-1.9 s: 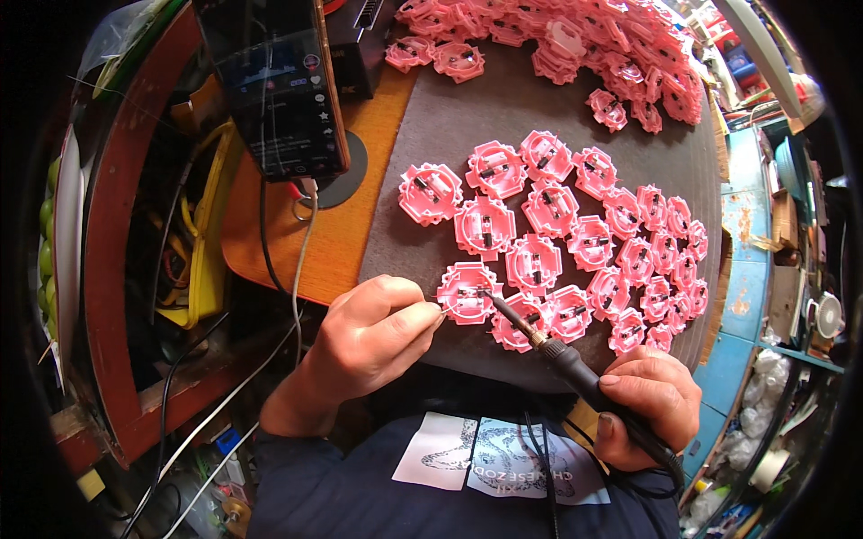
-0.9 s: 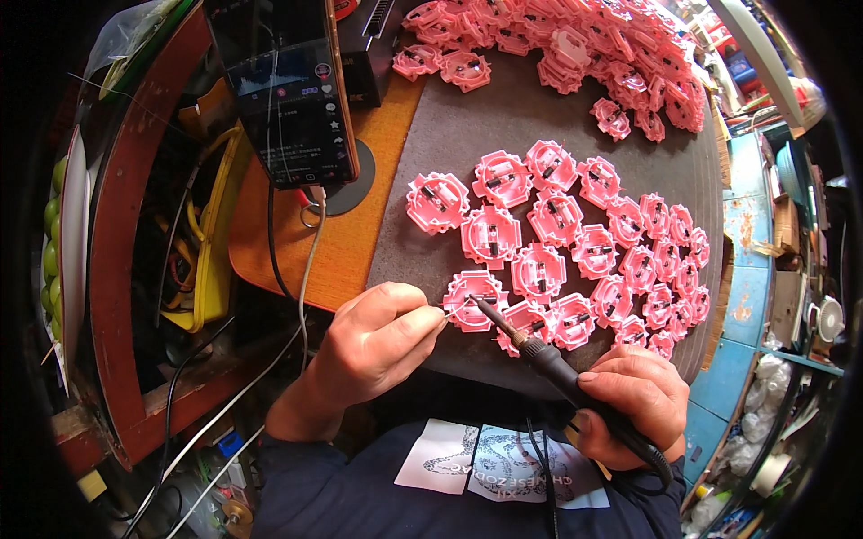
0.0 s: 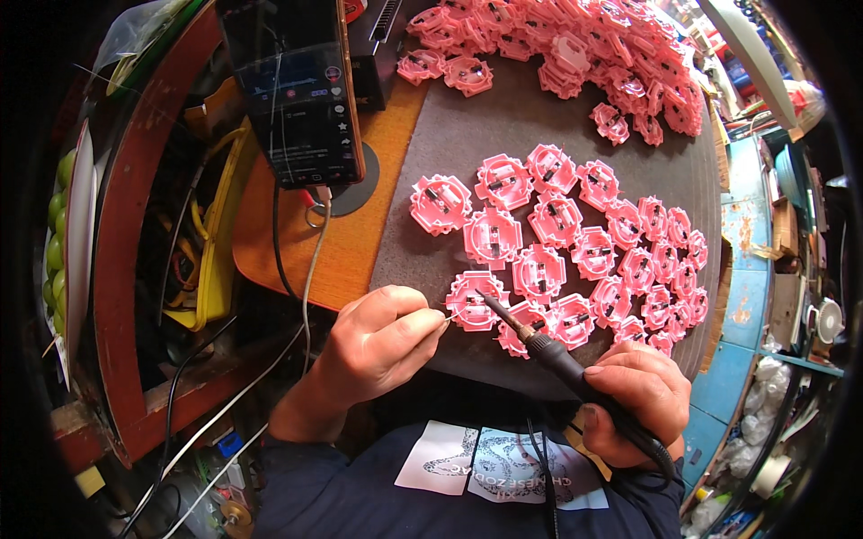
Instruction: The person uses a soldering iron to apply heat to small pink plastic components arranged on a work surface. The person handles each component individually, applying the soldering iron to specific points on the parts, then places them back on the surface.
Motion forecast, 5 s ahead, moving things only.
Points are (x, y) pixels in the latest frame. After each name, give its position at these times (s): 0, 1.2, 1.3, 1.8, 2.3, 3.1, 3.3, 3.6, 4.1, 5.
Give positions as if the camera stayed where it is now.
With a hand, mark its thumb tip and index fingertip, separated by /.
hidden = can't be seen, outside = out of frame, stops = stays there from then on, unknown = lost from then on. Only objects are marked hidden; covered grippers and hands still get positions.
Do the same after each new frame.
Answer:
black soldering iron: (562, 365) (560, 384) (572, 385) (574, 381) (571, 381) (574, 382) (592, 376) (642, 356) (631, 336) (620, 336)
thin solder wire: (450, 318) (455, 322) (453, 322) (471, 313) (473, 314) (462, 319) (441, 308) (451, 279) (526, 262) (519, 277)
left hand: (439, 325)/(441, 316) (440, 331)/(442, 320) (438, 330)/(443, 321) (448, 333)/(465, 320) (452, 333)/(466, 318) (451, 326)/(449, 320) (427, 316)/(421, 307) (433, 282)/(432, 272) (496, 271)/(501, 260) (497, 294)/(514, 280)
right hand: (575, 402)/(587, 370) (577, 418)/(586, 388) (584, 420)/(595, 388) (586, 417)/(600, 384) (584, 415)/(596, 383) (585, 417)/(599, 385) (598, 417)/(619, 380) (648, 401)/(669, 366) (638, 378)/(658, 342) (629, 370)/(645, 340)

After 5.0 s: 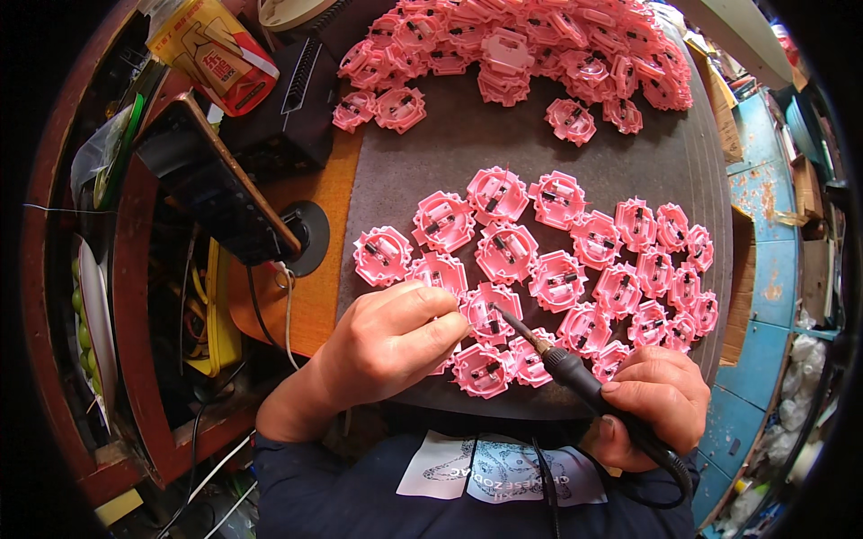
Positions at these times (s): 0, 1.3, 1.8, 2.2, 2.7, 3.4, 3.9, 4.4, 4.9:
thin solder wire: (473, 317) (475, 320) (463, 329) (464, 330) (465, 337) (471, 333) (456, 328) (466, 319) (468, 317)
left hand: (455, 333)/(463, 323) (452, 334)/(462, 325) (444, 340)/(447, 332) (443, 343)/(446, 334) (444, 350)/(449, 341) (450, 348)/(456, 339) (436, 339)/(440, 331) (443, 336)/(450, 325) (446, 337)/(452, 322)
right hand: (591, 414)/(605, 385) (595, 412)/(608, 386) (597, 415)/(609, 388) (589, 417)/(598, 392) (588, 425)/(594, 399) (587, 424)/(593, 401) (591, 424)/(596, 402) (589, 413)/(599, 387) (584, 411)/(591, 386)

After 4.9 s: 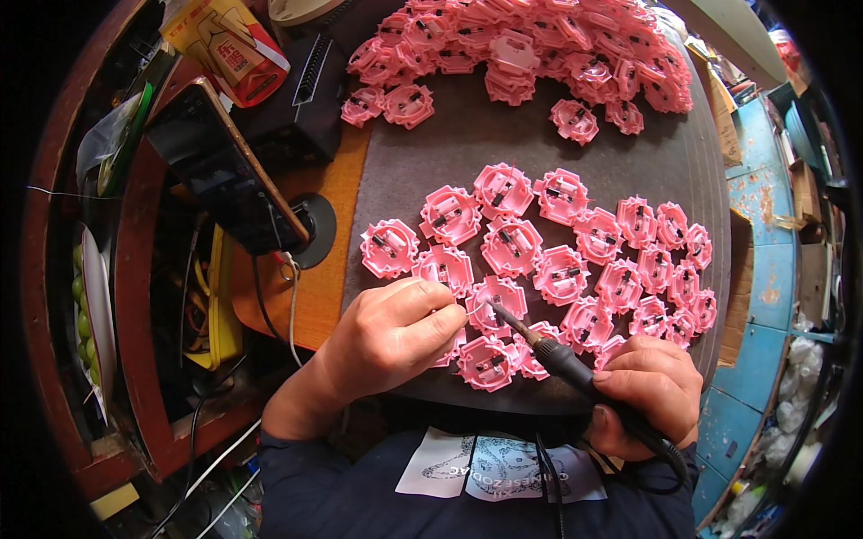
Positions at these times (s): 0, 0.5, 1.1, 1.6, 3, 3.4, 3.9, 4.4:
black soldering iron: (570, 368) (582, 364) (554, 351) (528, 352) (540, 342) stops
thin solder wire: (473, 310) (458, 309) (377, 286) (420, 303) (425, 289) (431, 284) (432, 282) (422, 282)
left hand: (451, 330)/(458, 315) (438, 324)/(439, 311) (364, 298)/(349, 293) (404, 318)/(403, 307) (410, 303)/(404, 290) (421, 301)/(416, 289) (423, 298)/(421, 285) (406, 293)/(403, 283)
right hand: (589, 402)/(596, 376) (593, 405)/(611, 371) (566, 406)/(587, 364) (543, 401)/(553, 364) (551, 389)/(566, 351) stops

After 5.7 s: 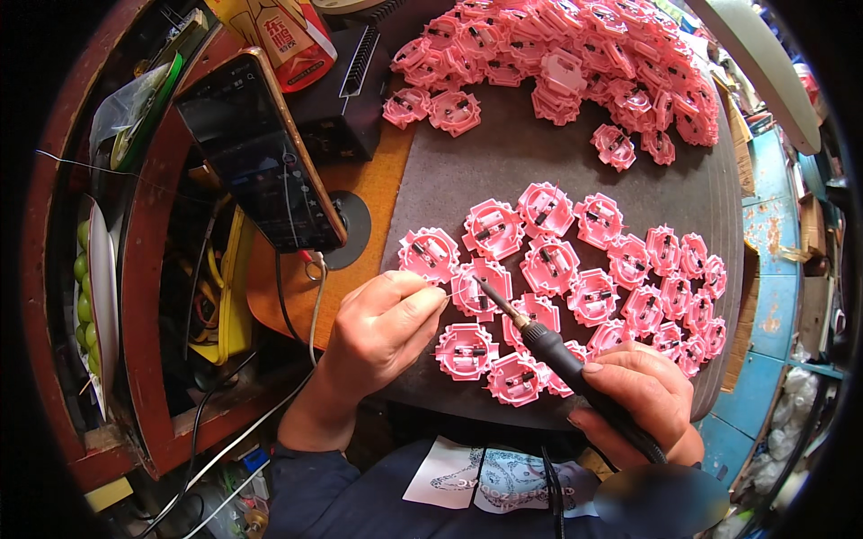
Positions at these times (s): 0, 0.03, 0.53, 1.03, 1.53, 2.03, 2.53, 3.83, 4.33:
black soldering iron: (558, 358) (561, 358) (541, 348) (526, 333) (525, 333) (522, 324) (512, 320) (514, 336) (515, 336)
thin solder wire: (456, 292) (454, 292) (406, 274) (429, 276) (431, 271) (413, 264) (418, 265) (422, 284) (425, 283)
left hand: (435, 308)/(440, 292) (434, 308)/(437, 292) (392, 289)/(393, 277) (417, 304)/(420, 276) (421, 299)/(423, 273) (405, 288)/(397, 270) (413, 289)/(408, 268) (415, 305)/(412, 282) (414, 301)/(415, 278)
right hand: (562, 412)/(584, 369) (564, 413)/(587, 369) (550, 422)/(577, 369) (540, 385)/(554, 341) (537, 384)/(549, 340) (535, 380)/(548, 334) (521, 381)/(534, 331) (531, 387)/(540, 345) (529, 389)/(540, 345)

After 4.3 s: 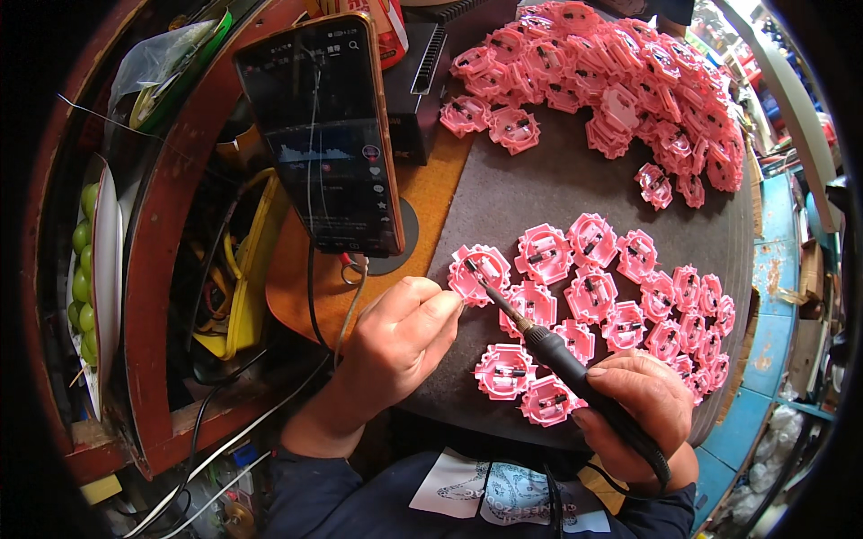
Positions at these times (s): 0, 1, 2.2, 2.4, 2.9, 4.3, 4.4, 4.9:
black soldering iron: (561, 361) (654, 343) (617, 324) (621, 323) (606, 329) (612, 329) (609, 328) (628, 333)
thin solder wire: (467, 299) (551, 266) (535, 255) (528, 257) (521, 261) (523, 252) (521, 249) (529, 256)
left hand: (451, 315)/(460, 294) (515, 289)/(526, 269) (514, 276)/(528, 257) (506, 280)/(519, 264) (499, 283)/(513, 269) (500, 270)/(511, 256) (499, 266)/(508, 254) (506, 274)/(520, 260)
right hand: (567, 411)/(589, 372) (645, 403)/(682, 363) (609, 380)/(642, 339) (614, 381)/(648, 339) (598, 387)/(632, 343) (605, 388)/(638, 342) (604, 387)/(635, 343) (621, 385)/(653, 346)

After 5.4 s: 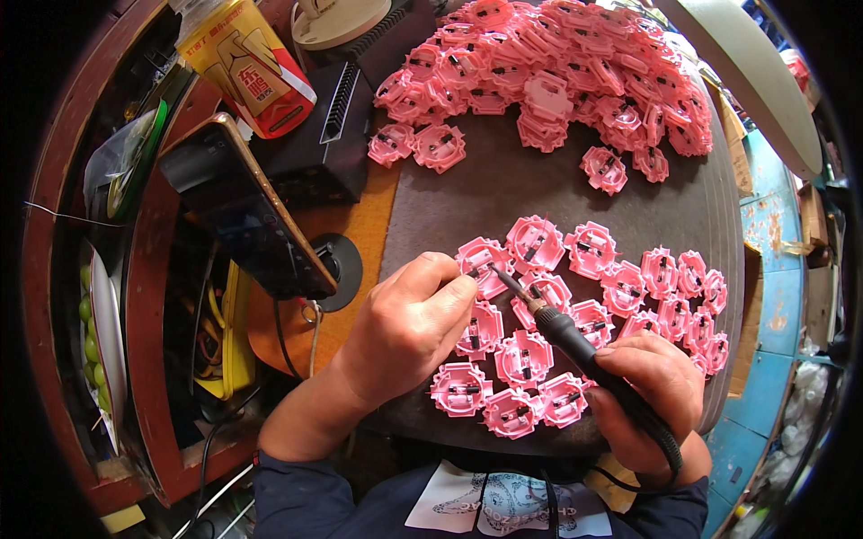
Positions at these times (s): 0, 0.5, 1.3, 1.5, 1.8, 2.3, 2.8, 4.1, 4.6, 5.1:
black soldering iron: (572, 341) (572, 342) (651, 362) (674, 318) (625, 305) (614, 300) (615, 299) (623, 310) stops
thin solder wire: (480, 275) (482, 274) (503, 266) (521, 201) (515, 246) (519, 248) (520, 242) (528, 249) (520, 252) (515, 256)
left hand: (464, 300)/(475, 282) (466, 298)/(476, 280) (464, 275)/(469, 268) (481, 223)/(477, 218) (494, 265)/(504, 251) (498, 265)/(506, 249) (503, 265)/(507, 246) (507, 267)/(519, 252) (503, 265)/(510, 251) (498, 274)/(498, 267)
right hand: (580, 390)/(601, 355) (579, 390)/(599, 356) (639, 438)/(683, 387) (669, 376)/(704, 327) (629, 364)/(654, 317) (618, 358)/(640, 312) (618, 355)/(641, 310) (630, 359)/(647, 321) stops

